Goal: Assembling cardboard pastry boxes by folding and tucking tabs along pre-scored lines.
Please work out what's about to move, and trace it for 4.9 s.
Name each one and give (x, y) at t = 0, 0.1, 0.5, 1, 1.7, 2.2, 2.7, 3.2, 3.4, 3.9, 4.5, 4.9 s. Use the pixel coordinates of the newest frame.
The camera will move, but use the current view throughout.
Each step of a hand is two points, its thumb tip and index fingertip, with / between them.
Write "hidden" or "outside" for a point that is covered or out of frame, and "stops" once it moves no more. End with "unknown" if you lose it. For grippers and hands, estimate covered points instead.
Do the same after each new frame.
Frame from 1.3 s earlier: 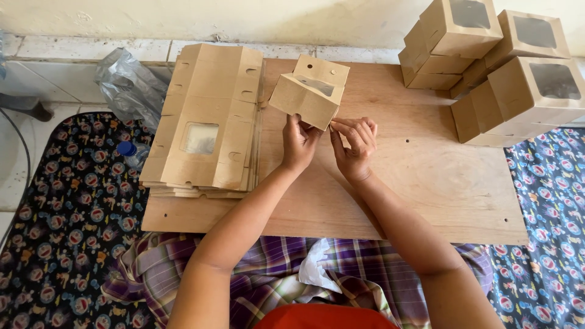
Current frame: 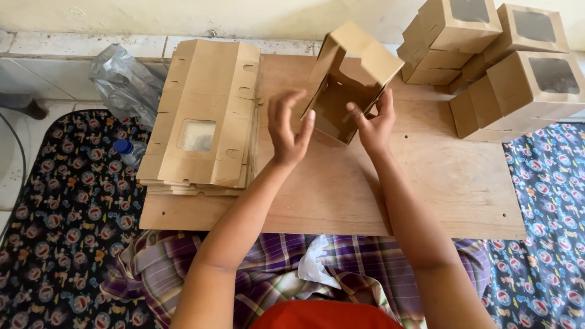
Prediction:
brown cardboard pastry box with window: (352, 84) (352, 87) (331, 109) (336, 108) (340, 122) (339, 121) (336, 105) (334, 97) (333, 95) (332, 95) (334, 96) (328, 94)
left hand: (316, 108)/(308, 91) (306, 100)/(291, 78) (307, 103)/(300, 86) (304, 106)/(306, 84) (299, 125)/(321, 102) (302, 115)/(316, 95) (341, 128)/(300, 79) (347, 122)/(300, 76) (343, 120)/(301, 77) (338, 118)/(300, 78) (334, 118)/(302, 79) (309, 103)/(297, 75)
right hand: (347, 102)/(371, 84) (354, 101)/(368, 85) (356, 98)/(356, 118) (366, 106)/(358, 104) (361, 115)/(355, 93) (371, 101)/(360, 106) (343, 117)/(356, 78) (355, 107)/(364, 81) (346, 113)/(361, 84) (334, 118)/(360, 86) (341, 115)/(362, 86) (340, 118)/(365, 77)

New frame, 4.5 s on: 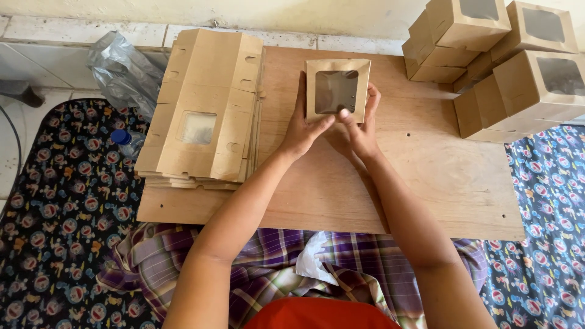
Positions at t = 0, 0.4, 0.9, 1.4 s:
left hand: (337, 113)/(304, 72) (311, 97)/(300, 68) (335, 118)/(315, 75) (330, 115)/(320, 87)
right hand: (343, 110)/(365, 81) (342, 113)/(369, 72) (334, 127)/(361, 83) (334, 124)/(362, 94)

